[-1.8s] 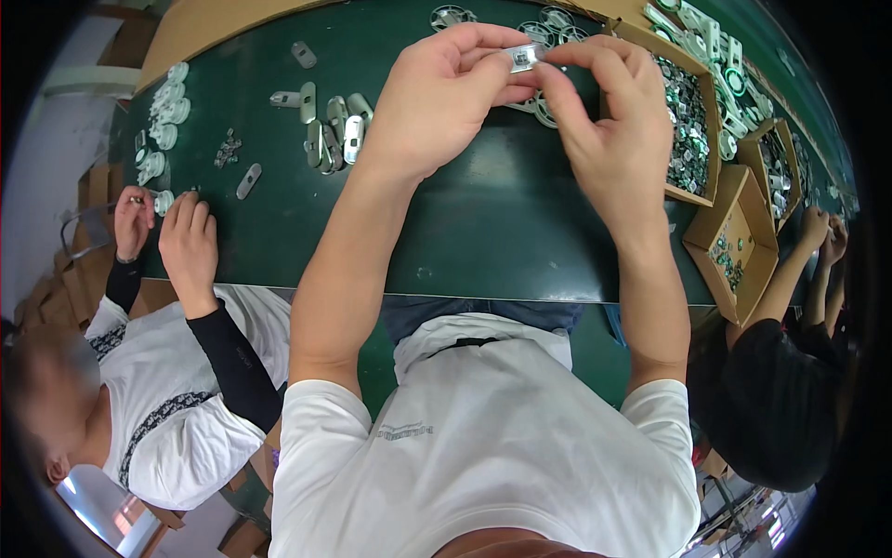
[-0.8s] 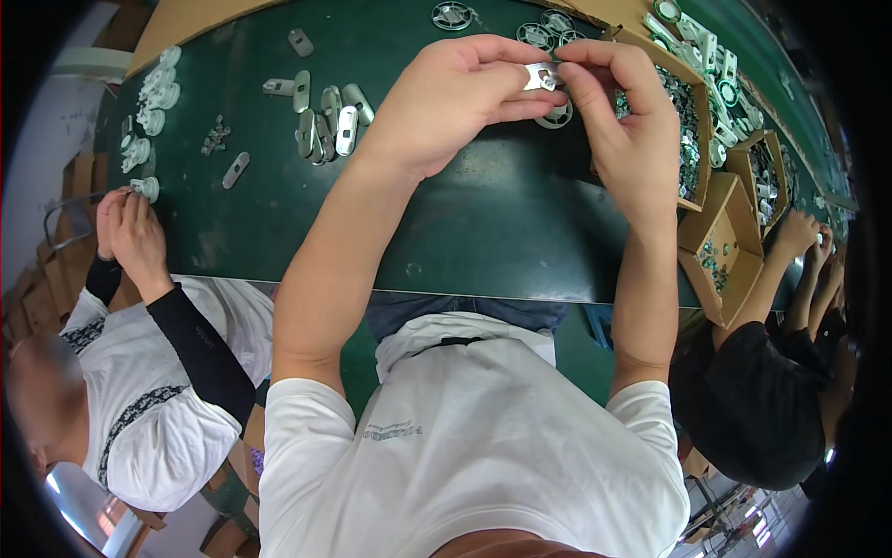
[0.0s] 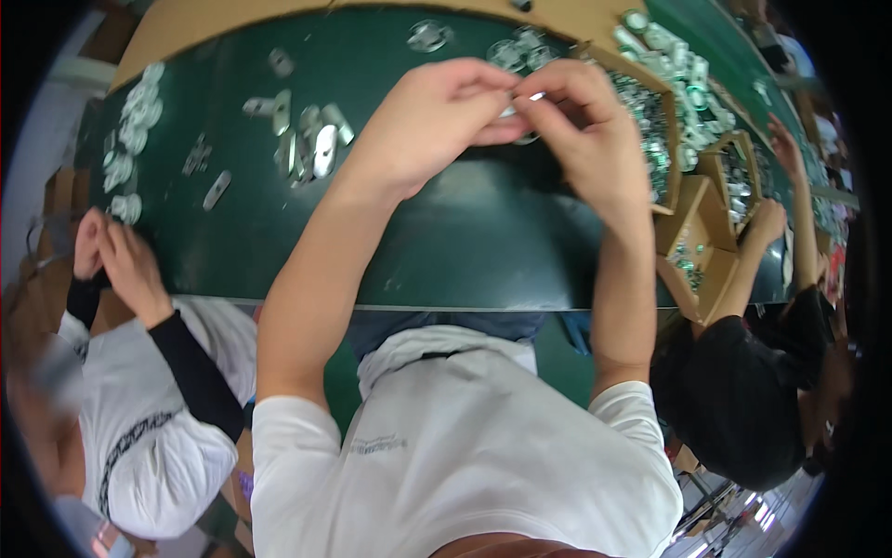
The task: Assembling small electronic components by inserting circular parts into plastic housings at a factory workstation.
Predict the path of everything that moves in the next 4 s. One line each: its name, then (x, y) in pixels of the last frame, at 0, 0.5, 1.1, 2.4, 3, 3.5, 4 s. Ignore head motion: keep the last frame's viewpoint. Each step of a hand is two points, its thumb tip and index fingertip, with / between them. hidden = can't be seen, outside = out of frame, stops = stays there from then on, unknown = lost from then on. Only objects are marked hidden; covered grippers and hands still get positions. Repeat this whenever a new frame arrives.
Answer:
white and green mini fan housing: (524, 135) (487, 125) (549, 61) (493, 103) (516, 79) (522, 84) (528, 63)
oval silver cover plate: (519, 105) (422, 55) (447, 87) hidden hidden hidden (501, 52)
left hand: (504, 92)/(513, 87) (415, 57)/(424, 44) (440, 85)/(453, 82) (471, 79)/(483, 105) (466, 70)/(474, 85) (460, 76)/(463, 78) (487, 68)/(468, 29)
right hand: (521, 105)/(520, 89) (495, 152)/(514, 104) (549, 97)/(573, 54) (519, 122)/(519, 72) (532, 105)/(540, 60) (520, 104)/(532, 68) (533, 91)/(555, 53)

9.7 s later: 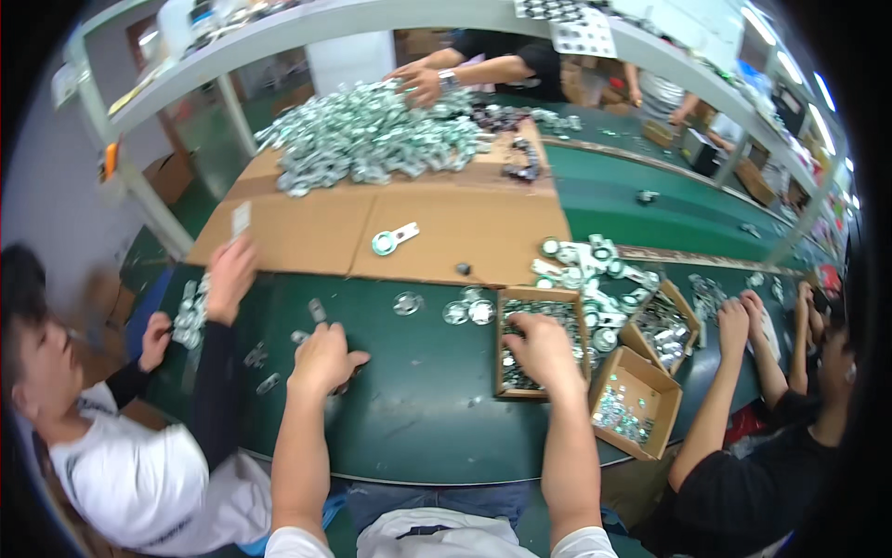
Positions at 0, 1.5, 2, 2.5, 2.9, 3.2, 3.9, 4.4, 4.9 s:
oval silver cover plate: hidden (432, 334) (439, 331) (444, 336) (446, 334) (448, 341) (436, 336) (452, 346) (433, 338)
small square button piece: hidden (476, 310) (456, 337) (458, 338) (467, 339) (460, 339) (449, 351) (462, 343) hidden
left hand: (360, 354)/(339, 342) (423, 337)/(425, 326) (426, 337)/(433, 325) (432, 339)/(440, 327) (432, 337)/(443, 324) (440, 345)/(443, 334) (436, 340)/(437, 326) (444, 353)/(453, 341) (428, 340)/(433, 333)
right hand: (512, 336)/(516, 322) (497, 321)/(493, 313) (466, 342)/(463, 332) (468, 342)/(463, 330) (473, 341)/(471, 328) (464, 347)/(465, 336) (453, 356)/(457, 347) (461, 353)/(468, 340) (429, 286)/(432, 266)

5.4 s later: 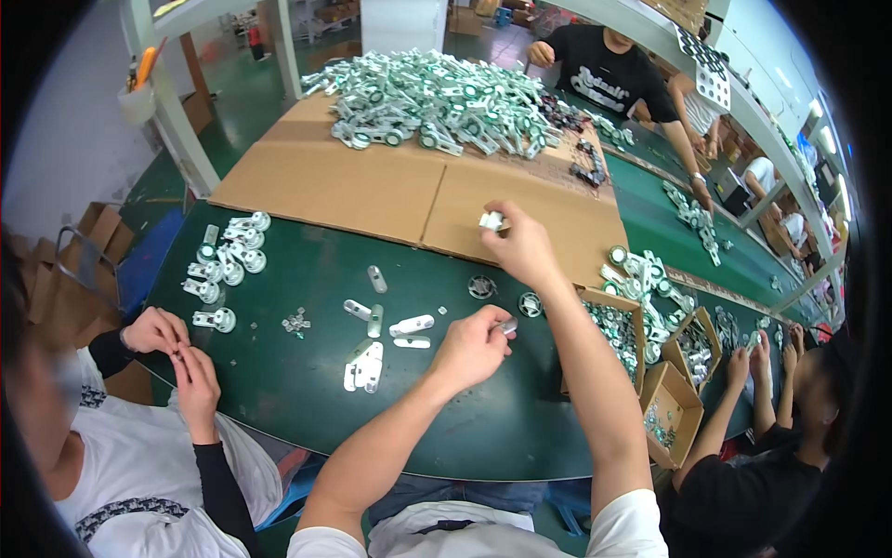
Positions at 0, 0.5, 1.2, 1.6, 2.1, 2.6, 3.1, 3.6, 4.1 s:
white and green mini fan housing: (493, 220) (561, 330) (538, 341) (537, 346) (542, 340) (547, 325) (559, 333) (560, 320) (552, 321)
oval silver cover plate: (507, 326) (508, 332) hidden hidden hidden (529, 325) (527, 328) (538, 318) (530, 317)
left hand: (504, 328)/(512, 322) (504, 311)/(518, 324) (518, 321)/(532, 338) (523, 336)/(528, 349) (523, 332)/(531, 343) (525, 339)/(521, 316) (509, 334)/(508, 326) (523, 330)/(522, 296) (517, 330)/(516, 297)
right hand: (496, 237)/(495, 212) (587, 324)/(579, 299) (558, 337)/(550, 311) (551, 344)/(544, 316) (555, 344)/(550, 312) (551, 345)/(555, 316) (548, 344)/(547, 322) (553, 340)/(569, 303) (546, 345)/(560, 308)

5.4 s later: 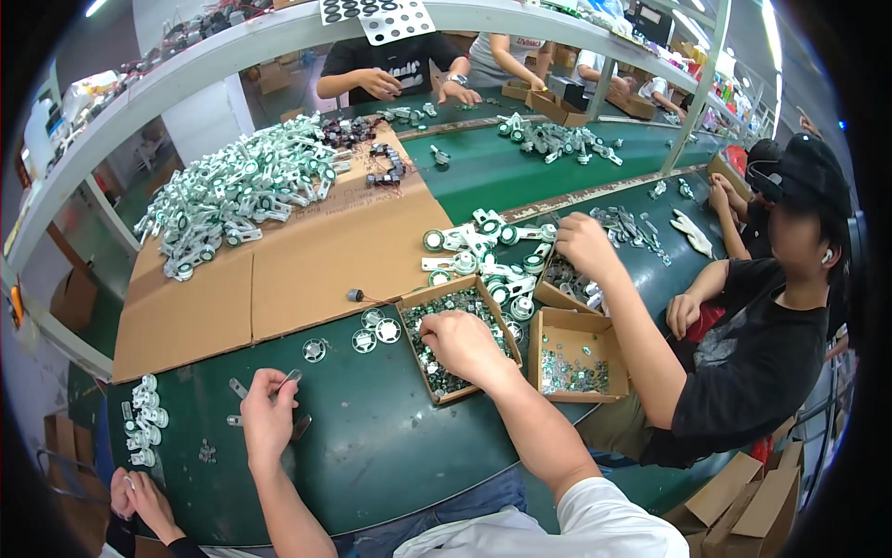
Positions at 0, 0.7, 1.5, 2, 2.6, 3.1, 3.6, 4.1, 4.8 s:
oval silver cover plate: (290, 379) (311, 379) (334, 377) (354, 369) (359, 371) (359, 369) (364, 379) stops
small square button piece: hidden hidden (395, 331) (381, 354) (372, 364) hidden hidden hidden hidden
small cardboard box of silver cover plates: (574, 282) (574, 282) (574, 282) (574, 282) (574, 282) (574, 282) (574, 282) (574, 282) (576, 260)
left hand: (292, 386)/(287, 386) (303, 385)/(304, 366) (335, 388)/(322, 381) (349, 377)/(351, 365) (355, 376)/(358, 364) (351, 378)/(356, 365) (352, 385)/(359, 376) (354, 377)/(363, 373) unknown
right hand: (428, 336)/(430, 331) (446, 308)/(443, 302) (402, 331)/(395, 321) (389, 351)/(379, 343) (378, 361)/(372, 358) (364, 375)/(365, 358) (366, 385)/(361, 366) (520, 276)/(538, 258) (611, 273)/(605, 276)

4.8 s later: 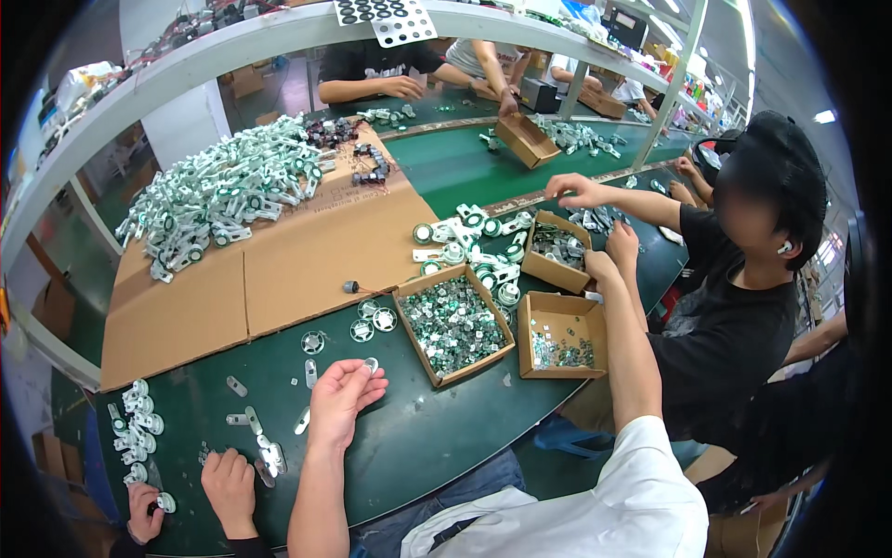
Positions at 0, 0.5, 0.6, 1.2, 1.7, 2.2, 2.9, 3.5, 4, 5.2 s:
white and green mini fan housing: hidden hidden hidden hidden hidden hidden hidden hidden (402, 277) (378, 370)
oval silver cover plate: (373, 366) (377, 367) (378, 368) (370, 353) (370, 371) (357, 362) (306, 348) (345, 350) (349, 355) hidden
small cardboard box of silver cover plates: (559, 251) (580, 239) (569, 230) (522, 265) stops
right hand: (593, 262)/(587, 265) (601, 239)/(615, 218) (601, 232)/(617, 217) (400, 330)/(394, 314) (384, 371)/(377, 360) (390, 350)/(383, 343) (366, 328)/(365, 313) (433, 230)/(430, 226) (411, 287)/(410, 250) (390, 378)/(368, 346)

